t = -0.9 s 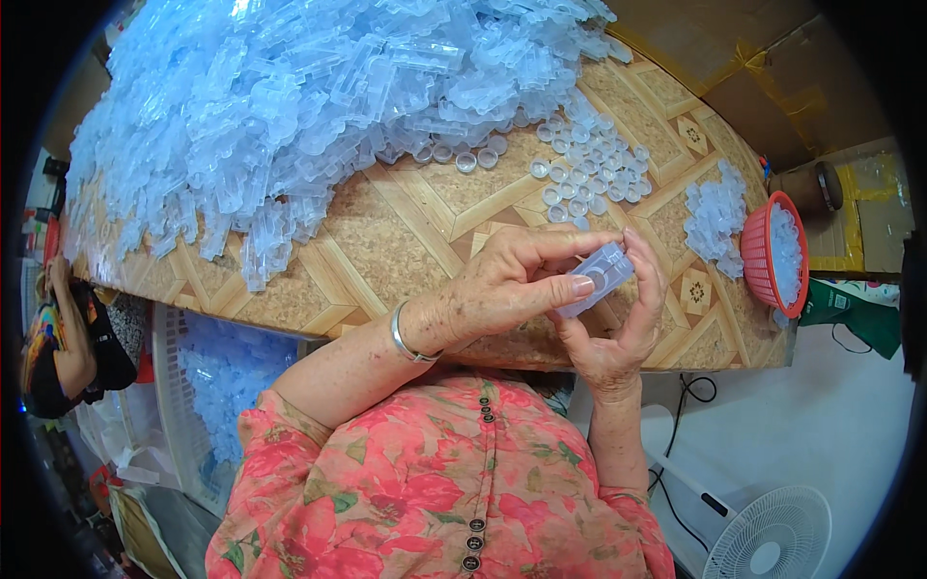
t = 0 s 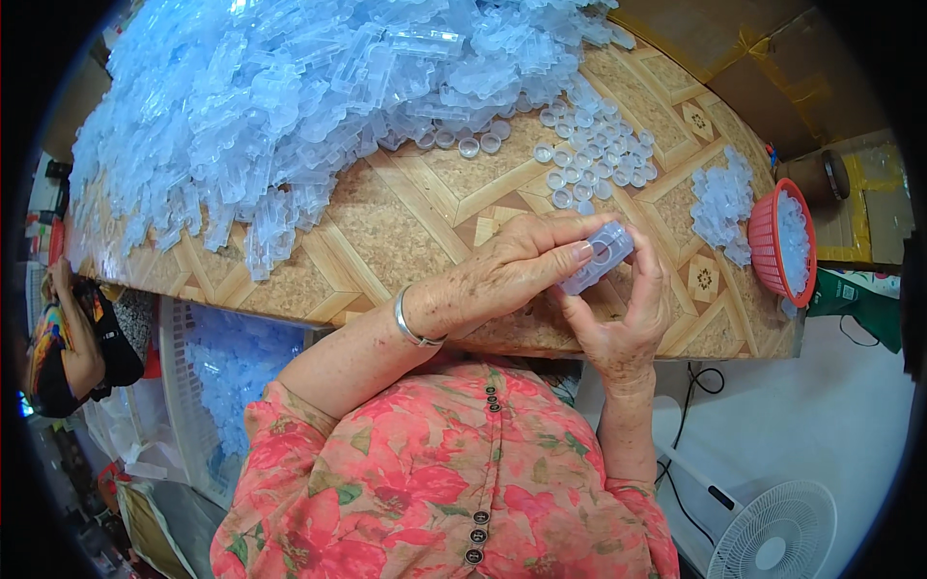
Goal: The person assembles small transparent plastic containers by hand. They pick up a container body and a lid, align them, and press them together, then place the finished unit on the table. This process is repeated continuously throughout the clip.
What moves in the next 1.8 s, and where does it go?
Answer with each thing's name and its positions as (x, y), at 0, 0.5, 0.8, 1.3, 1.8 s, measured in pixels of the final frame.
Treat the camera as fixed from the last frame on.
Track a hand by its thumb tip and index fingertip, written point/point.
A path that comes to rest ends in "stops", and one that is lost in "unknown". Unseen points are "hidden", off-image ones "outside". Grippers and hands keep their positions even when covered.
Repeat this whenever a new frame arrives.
left hand: (588, 253)/(618, 221) (592, 275)/(617, 211) (595, 263)/(622, 216) (594, 268)/(621, 210) (598, 291)/(620, 209)

